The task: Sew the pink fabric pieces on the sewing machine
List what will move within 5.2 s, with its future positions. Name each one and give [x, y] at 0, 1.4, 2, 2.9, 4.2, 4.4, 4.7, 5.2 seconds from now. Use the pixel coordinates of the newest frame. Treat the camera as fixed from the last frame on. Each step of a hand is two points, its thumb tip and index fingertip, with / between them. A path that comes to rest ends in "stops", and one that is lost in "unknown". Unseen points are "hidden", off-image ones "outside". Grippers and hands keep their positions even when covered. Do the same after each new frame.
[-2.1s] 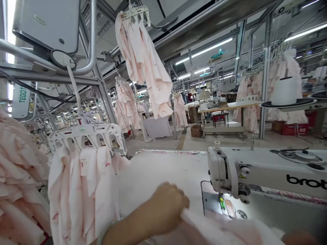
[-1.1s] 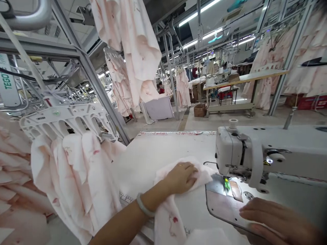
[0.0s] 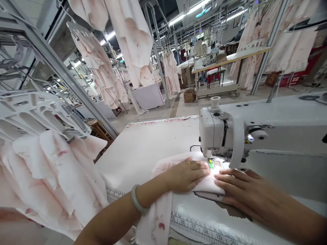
small pink ruffled fabric piece: [162, 187] [164, 183] [166, 181] [165, 179] [154, 156] stops
small pink ruffled fabric piece: hidden hidden hidden hidden [190, 220] [191, 217] [192, 218] [190, 206]
left hand: [203, 177]/[211, 174] [201, 172]/[209, 173] [203, 174]/[211, 175] [199, 168]/[208, 168] [211, 192]/[200, 189] [212, 179]/[205, 175] [205, 182]/[212, 178] [202, 179]/[211, 175]
right hand: [220, 200]/[213, 188] [227, 189]/[220, 183] [226, 189]/[212, 176] [222, 191]/[210, 171] [226, 204]/[213, 195] [221, 208]/[213, 201] [221, 202]/[223, 205] [219, 186]/[211, 181]

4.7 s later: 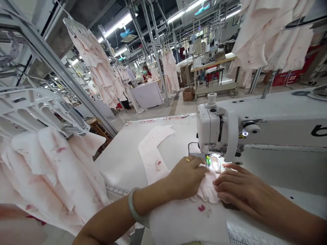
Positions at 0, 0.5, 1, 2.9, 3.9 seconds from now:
small pink ruffled fabric piece: [152, 153] [152, 153] [152, 153] [152, 153] [117, 206]
small pink ruffled fabric piece: [189, 210] [188, 199] [188, 196] [189, 177] [181, 184]
left hand: [202, 177]/[209, 173] [199, 174]/[208, 170] [198, 172]/[208, 169] [195, 166]/[205, 163] [176, 207]/[167, 203]
right hand: [217, 195]/[219, 198] [216, 180]/[208, 176] [225, 181]/[210, 180] [224, 174]/[215, 171] [211, 231]/[192, 198]

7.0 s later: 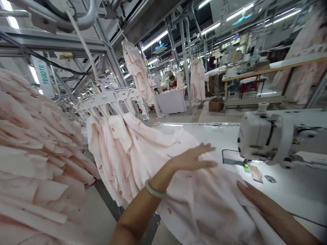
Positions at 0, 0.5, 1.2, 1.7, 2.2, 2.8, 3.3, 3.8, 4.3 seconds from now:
large pink fabric panel: [192, 184] [190, 175] [182, 168] [187, 160] [186, 158] [184, 160] [185, 162] [182, 160] [181, 160]
left hand: [216, 163]/[216, 151] [213, 132]/[198, 141] [242, 176]/[238, 171] [241, 167]/[237, 167] [244, 175]/[241, 177] [245, 177]/[239, 175] [242, 174]/[238, 176] [241, 172]/[240, 174] [239, 169]/[238, 170]

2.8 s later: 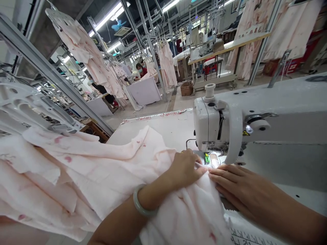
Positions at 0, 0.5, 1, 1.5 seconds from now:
left hand: [205, 169]/[201, 167] [202, 166]/[199, 169] [202, 163]/[201, 166] [201, 159]/[200, 161]
right hand: [220, 184]/[205, 176] [220, 186]/[209, 181] [221, 181]/[209, 178] [220, 176]/[209, 172]

